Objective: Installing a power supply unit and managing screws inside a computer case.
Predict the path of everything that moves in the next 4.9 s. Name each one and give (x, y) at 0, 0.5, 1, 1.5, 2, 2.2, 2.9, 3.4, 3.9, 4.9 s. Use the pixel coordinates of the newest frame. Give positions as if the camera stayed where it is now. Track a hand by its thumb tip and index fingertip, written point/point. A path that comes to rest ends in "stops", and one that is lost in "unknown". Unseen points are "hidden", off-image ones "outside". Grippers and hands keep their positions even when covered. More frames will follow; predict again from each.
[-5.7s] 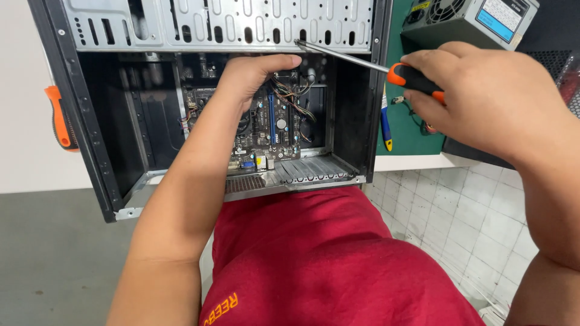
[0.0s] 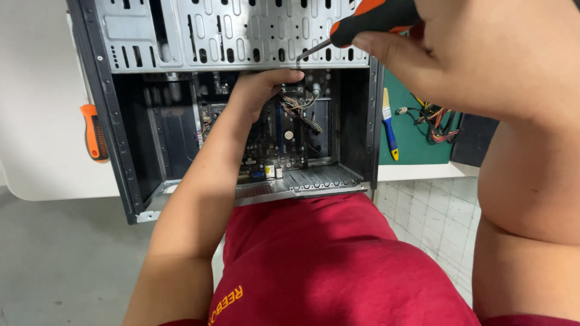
left hand: (299, 76)/(292, 65) (297, 75)/(286, 58) (300, 74)/(290, 58) (301, 75)/(290, 56) (302, 72)/(290, 54) (302, 74)/(292, 57) (302, 75)/(289, 54) (302, 67)/(289, 70) (303, 67)/(295, 66) (302, 68)/(296, 67)

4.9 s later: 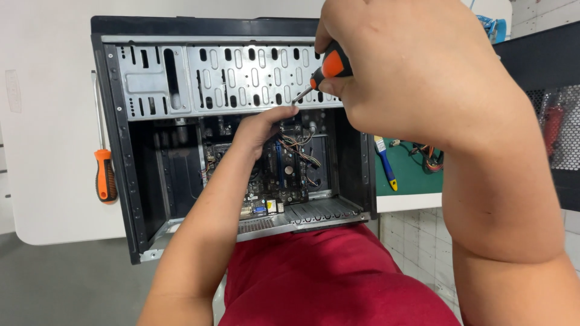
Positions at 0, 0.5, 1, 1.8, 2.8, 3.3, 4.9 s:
orange and black screwdriver: (317, 81) outside (368, 154) (376, 147) (372, 147) stops
grey power supply unit with cables: hidden (447, 69) (447, 69) (447, 69) (451, 68) (421, 69) (346, 132)
left hand: (296, 110)/(292, 109) (291, 111)/(281, 110) (286, 108)/(273, 110) (267, 126)/(258, 127) (451, 93)/(501, 37) (442, 89)/(474, 48) unknown
right hand: (339, 75)/(345, 52) outside/(577, 52) (362, 176)/(368, 165) (378, 156)/(394, 146) (413, 137)/(443, 117) (419, 140)/(438, 130) outside/(552, 128)

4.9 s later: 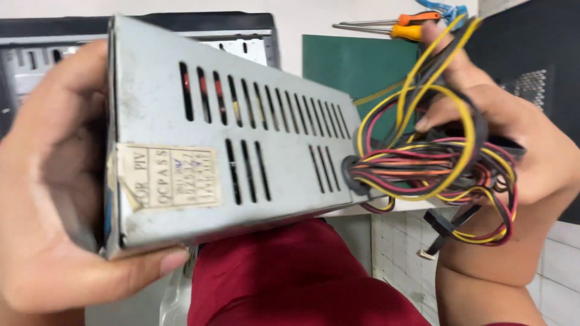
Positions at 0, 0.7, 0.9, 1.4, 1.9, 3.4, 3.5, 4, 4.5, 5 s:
grey power supply unit with cables: (222, 136) (35, 192) (21, 201) (36, 191) (53, 186) (79, 187) (74, 185) (81, 183) stops
right hand: (455, 183)/(423, 128) (231, 169)/(207, 129) (196, 168)/(177, 126) (160, 169)/(138, 119) (171, 170)/(140, 123) (151, 170)/(130, 123) (153, 166)/(132, 121) (160, 161)/(140, 122) (161, 161)/(146, 123) (172, 154)/(163, 123)

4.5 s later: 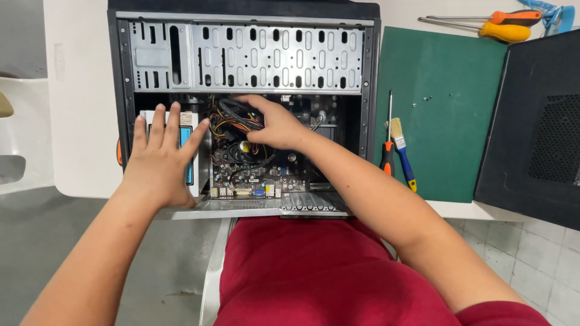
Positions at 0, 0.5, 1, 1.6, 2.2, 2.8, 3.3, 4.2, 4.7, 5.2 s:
grey power supply unit with cables: (172, 152) (169, 150) (169, 147) (178, 152) (171, 166) (177, 154) (178, 151) (172, 158) (174, 155) (172, 160)
left hand: (191, 205)/(205, 120) (189, 188)/(199, 136) (190, 189)/(197, 135) (187, 203)/(186, 129) (194, 184)/(150, 108) (178, 227)/(183, 127) (162, 215)/(186, 138) (173, 194)/(195, 160) (181, 192)/(195, 155) (192, 208)/(199, 155)
right hand: (246, 135)/(235, 98) (250, 130)/(244, 99) (251, 133)/(242, 96) (258, 146)/(230, 104) (251, 160)/(227, 107) (276, 149)/(241, 101) (273, 143)/(250, 103) (256, 143)/(224, 122) (246, 143)/(220, 125) (253, 149)/(223, 119)

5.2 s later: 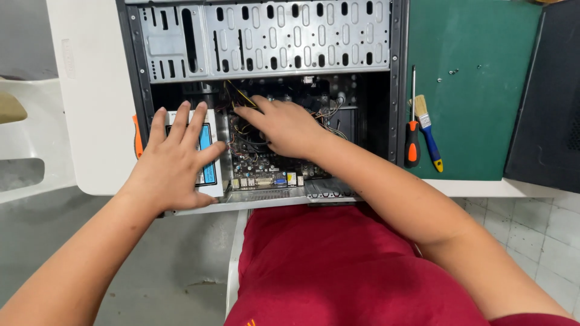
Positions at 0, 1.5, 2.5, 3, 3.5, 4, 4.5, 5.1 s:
grey power supply unit with cables: (190, 154) (197, 155) (205, 154) (193, 158) stops
small silver screws: (453, 72) (453, 72) (453, 72) (453, 72) (453, 72) hidden hidden (466, 52)
left hand: (215, 201)/(218, 147) (153, 175)/(141, 146) (144, 166)/(133, 137) (158, 169)/(146, 140) (309, 114)/(285, 75) (473, 63)/(463, 47) (464, 61)/(459, 65) (479, 30)/(470, 50)
right hand: (272, 137)/(240, 108) (175, 130)/(187, 113) (189, 128)/(198, 119) (192, 141)/(191, 106) (488, 120)/(496, 107) (472, 157)/(470, 147) (470, 159)/(464, 150) (479, 164)/(475, 156)

